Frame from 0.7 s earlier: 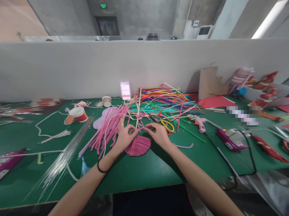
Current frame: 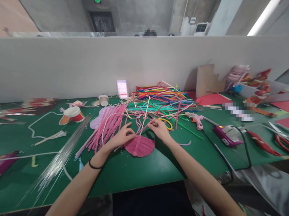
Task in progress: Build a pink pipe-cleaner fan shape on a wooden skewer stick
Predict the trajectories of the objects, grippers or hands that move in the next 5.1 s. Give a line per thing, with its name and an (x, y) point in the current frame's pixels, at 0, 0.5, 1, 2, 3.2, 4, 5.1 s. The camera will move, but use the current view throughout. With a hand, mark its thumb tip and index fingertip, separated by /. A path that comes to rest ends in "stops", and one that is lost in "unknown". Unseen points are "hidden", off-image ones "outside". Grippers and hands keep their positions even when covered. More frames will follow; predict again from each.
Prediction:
pink pipe-cleaner fan on wooden skewer: (139, 145) (139, 146) (140, 147) (134, 143) (135, 151) (137, 130) (139, 134)
left hand: (136, 135)/(135, 137) (136, 136)/(135, 136) (135, 134)/(134, 135) (130, 124)/(128, 124) (128, 120)/(130, 127) (139, 129)/(139, 123) (138, 127)/(139, 125)
right hand: (148, 124)/(149, 125) (148, 124)/(149, 126) (146, 125)/(147, 126) (143, 132)/(144, 132) (136, 139)/(134, 137) (144, 126)/(142, 118) (143, 120)/(137, 118)

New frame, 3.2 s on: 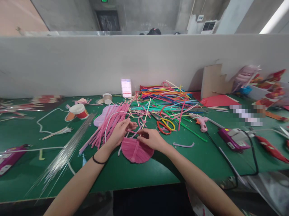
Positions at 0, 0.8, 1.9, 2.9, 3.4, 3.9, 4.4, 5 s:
pink pipe-cleaner fan on wooden skewer: (137, 150) (139, 129) (141, 133) (135, 145) (140, 146) (142, 145) (144, 142) (145, 142)
left hand: (131, 119)/(133, 126) (141, 128)/(141, 122) (140, 126)/(142, 124) (143, 135)/(142, 127) (144, 148)/(148, 133) (145, 149)/(150, 135) (145, 147)/(151, 135) (145, 146)/(151, 135)
right hand: (138, 138)/(136, 136) (147, 125)/(145, 118) (146, 119)/(140, 117) (144, 133)/(148, 132) (152, 140)/(152, 137) (153, 138)/(153, 136) (152, 136)/(154, 135) (151, 139)/(152, 133)

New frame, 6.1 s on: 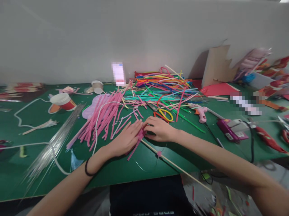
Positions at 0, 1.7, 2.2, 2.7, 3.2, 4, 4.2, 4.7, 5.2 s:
pink pipe-cleaner fan on wooden skewer: (138, 136) (137, 135) (136, 133) (136, 134) (137, 133) (134, 132) (134, 132) (135, 132) (137, 132)
right hand: (145, 136)/(145, 133) (146, 137)/(144, 136) (147, 135)/(144, 135) (148, 134)/(145, 134) (145, 134)/(145, 134) (145, 135)/(145, 135) (145, 135)/(144, 134) (143, 133)/(143, 132) (149, 128)/(153, 127)

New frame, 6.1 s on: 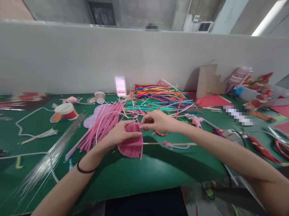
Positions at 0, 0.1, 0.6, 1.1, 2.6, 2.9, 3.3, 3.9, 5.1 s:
pink pipe-cleaner fan on wooden skewer: (132, 142) (134, 140) (135, 142) (134, 143) (131, 132) (132, 132) (129, 129) (131, 123) (131, 122)
left hand: (143, 133)/(139, 131) (143, 130)/(140, 129) (144, 129)/(143, 127) (141, 128)/(142, 129) (131, 119)/(128, 118) (129, 119)/(127, 121) (123, 116)/(121, 117) (127, 119)/(130, 115) (118, 114)/(124, 114)
right hand: (140, 128)/(142, 129) (141, 124)/(142, 125) (139, 123)/(142, 124) (142, 126)/(138, 125) (139, 126)/(138, 124) (140, 128)/(139, 124) (148, 120)/(149, 120) (147, 122)/(148, 126) (148, 122)/(147, 124)

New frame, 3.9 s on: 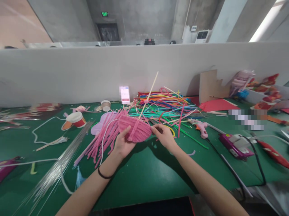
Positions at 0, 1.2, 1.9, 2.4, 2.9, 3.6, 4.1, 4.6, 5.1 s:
pink pipe-cleaner fan on wooden skewer: (135, 129) (135, 128) (150, 145) (151, 145) (152, 145) (151, 143) stops
left hand: (132, 125)/(134, 122) (123, 121)/(129, 120) (127, 155)/(134, 145) (145, 166)/(152, 152) (144, 148)/(148, 147) (142, 155)/(150, 151) (149, 169)/(155, 157) (153, 160)/(157, 158) (154, 160)/(157, 158)
right hand: (151, 127)/(151, 132) (151, 128)/(151, 129) (158, 168)/(157, 168) (159, 166)/(158, 167) (159, 164)/(158, 166) (157, 162)/(155, 162) (156, 163)/(155, 162) (157, 165)/(158, 163) (158, 160)/(157, 162)

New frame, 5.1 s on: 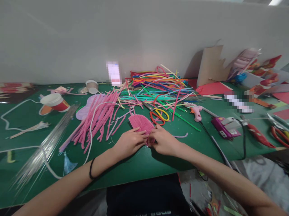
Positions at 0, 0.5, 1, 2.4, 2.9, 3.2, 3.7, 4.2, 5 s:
pink pipe-cleaner fan on wooden skewer: (143, 126) (143, 127) (144, 128) (134, 104) (136, 106) (138, 106) (138, 112) (134, 116) (133, 113)
left hand: (146, 143)/(149, 142) (146, 144)/(150, 142) (145, 144)/(149, 143) (119, 107)/(118, 110) (122, 110)/(121, 115) (123, 111)/(121, 116) (123, 112)/(124, 118) (121, 111)/(124, 114) (125, 106)/(129, 107)
right hand: (150, 143)/(149, 145) (152, 143)/(151, 144) (149, 160)/(148, 146) (150, 102)/(147, 112) (153, 104)/(154, 114) (152, 105)/(155, 114) (154, 104)/(154, 112) (148, 108)/(154, 116) (145, 106)/(146, 115)

